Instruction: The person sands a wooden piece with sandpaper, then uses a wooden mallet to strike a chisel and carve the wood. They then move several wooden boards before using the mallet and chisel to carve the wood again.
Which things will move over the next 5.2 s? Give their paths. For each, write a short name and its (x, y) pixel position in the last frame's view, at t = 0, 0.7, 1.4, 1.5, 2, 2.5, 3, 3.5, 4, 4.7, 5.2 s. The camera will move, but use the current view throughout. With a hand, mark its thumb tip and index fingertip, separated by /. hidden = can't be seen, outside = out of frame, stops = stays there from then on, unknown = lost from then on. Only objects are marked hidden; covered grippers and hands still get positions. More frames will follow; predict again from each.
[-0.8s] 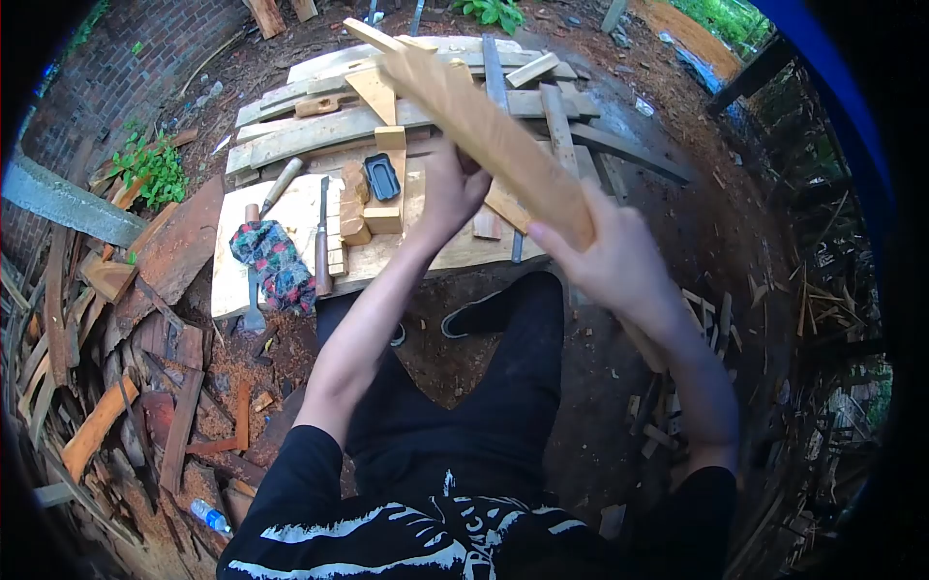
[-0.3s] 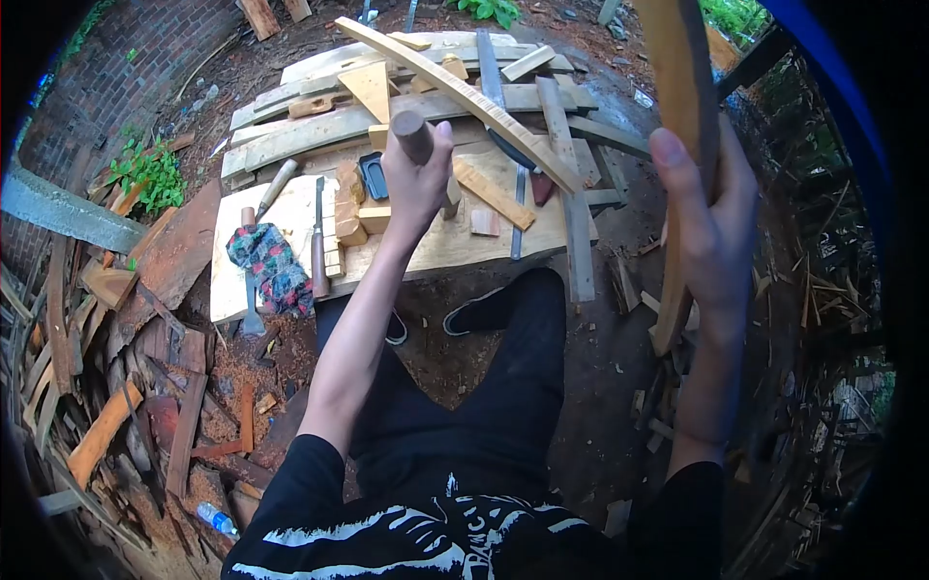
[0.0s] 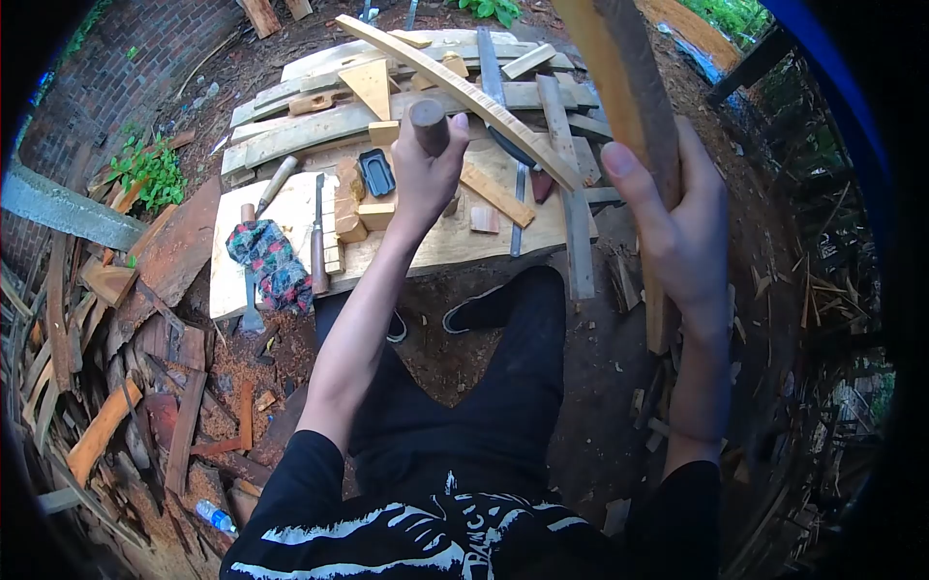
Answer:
long wooden stick mallet: (644, 130) (598, 108) (641, 73) (630, 80) (602, 106) (531, 192) (513, 182) (489, 206) (495, 205) (485, 223) (481, 219)
chisel with dark round wooden handle: (431, 148) (447, 140) (426, 151) (423, 146) (425, 139) (408, 194) (419, 207) (404, 184) (420, 233) (388, 189) (416, 134)
left hand: (463, 122)/(447, 126) (480, 116)/(460, 113) (452, 134)/(436, 135) (451, 126)/(437, 127) (460, 107)/(443, 109) (459, 196)/(463, 186) (463, 180)/(448, 165) (427, 163)/(413, 150) (447, 207)/(448, 166) (421, 154)/(403, 165) (440, 102)/(418, 107)
right hand: (611, 147)/(622, 132) (587, 123)/(606, 116) (620, 86)/(620, 91) (613, 94)/(614, 106) (591, 132)/(597, 137) (525, 214)/(529, 230) (485, 196)/(502, 192) (464, 217)/(474, 211) (473, 226)/(480, 210) (464, 231)/(467, 223) (464, 208)/(461, 209)

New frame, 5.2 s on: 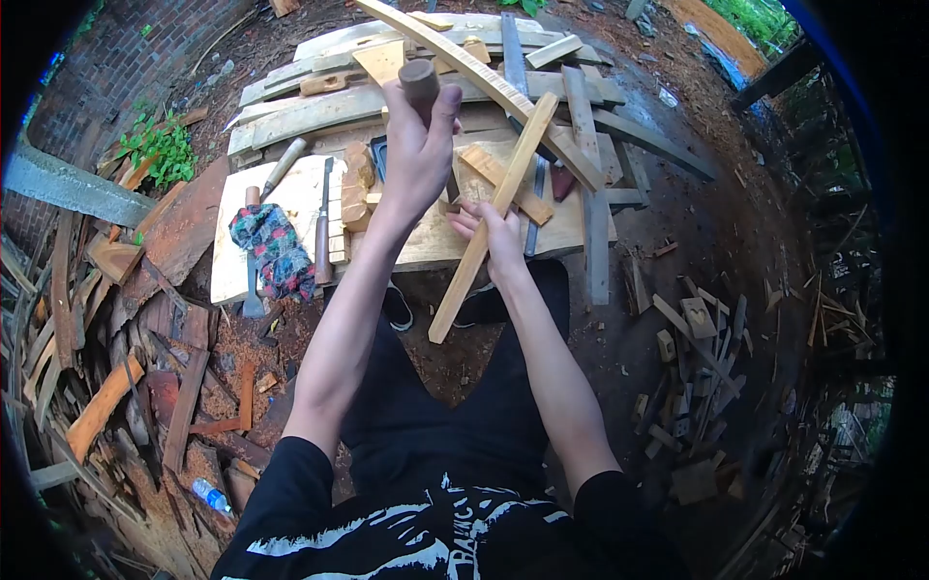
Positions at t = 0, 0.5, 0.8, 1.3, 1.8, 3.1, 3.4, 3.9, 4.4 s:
long wooden stick mallet: (496, 215) (512, 178) (753, 101) (749, 91) (728, 117) (781, 108) (740, 110) (725, 101) (700, 97)
chisel with dark round wooden handle: (430, 123) (449, 127) (469, 136) (459, 135) (446, 158) (439, 123) stops
small wooden block workpiece: (463, 193) (446, 212) stops
left hand: (457, 89)/(433, 93) (483, 110)/(454, 96) (501, 122)/(467, 106) (490, 120)/(460, 110) (478, 141)/(455, 132) (468, 90)/(449, 88) (466, 91)/(447, 90) (467, 87)/(445, 82) (461, 86)/(442, 84)
right hand: (478, 202)/(476, 203) (485, 191)/(498, 184) (686, 64)/(699, 63) (663, 91)/(682, 56) (667, 102)/(685, 61) (683, 45)/(710, 43) (651, 81)/(682, 62) (639, 78)/(675, 49) (611, 73)/(642, 38)

